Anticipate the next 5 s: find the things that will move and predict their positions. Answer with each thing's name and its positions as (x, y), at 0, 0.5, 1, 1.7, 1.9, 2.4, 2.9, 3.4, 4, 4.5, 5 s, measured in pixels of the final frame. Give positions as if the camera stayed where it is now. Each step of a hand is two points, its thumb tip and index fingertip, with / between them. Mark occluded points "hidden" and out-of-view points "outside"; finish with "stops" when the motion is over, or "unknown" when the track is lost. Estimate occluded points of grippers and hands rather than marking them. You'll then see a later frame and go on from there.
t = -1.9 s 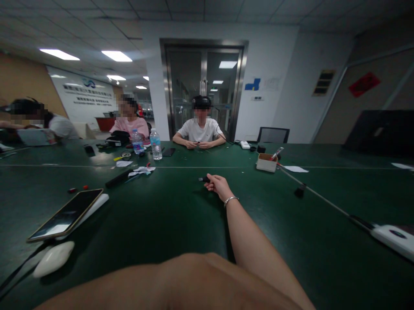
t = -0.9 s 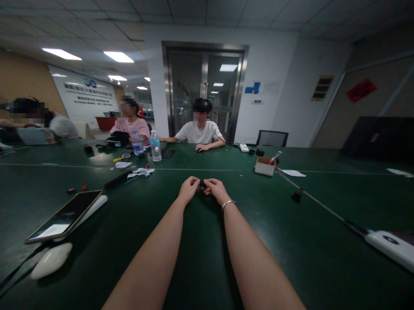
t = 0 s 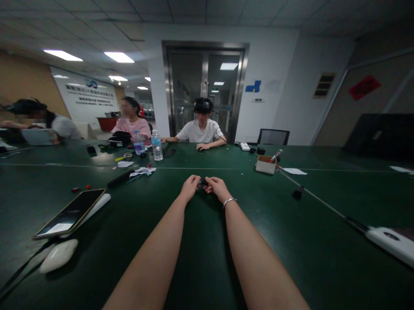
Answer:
right hand: (204, 177)/(205, 181) (204, 178)/(205, 182) (205, 178)/(205, 182) (204, 178)/(205, 182) (204, 178)/(205, 182) (206, 177)/(206, 181) (204, 180)/(206, 176) (204, 178)/(205, 177) (204, 181)/(208, 172) (205, 179)/(206, 176) (206, 178)/(206, 176)

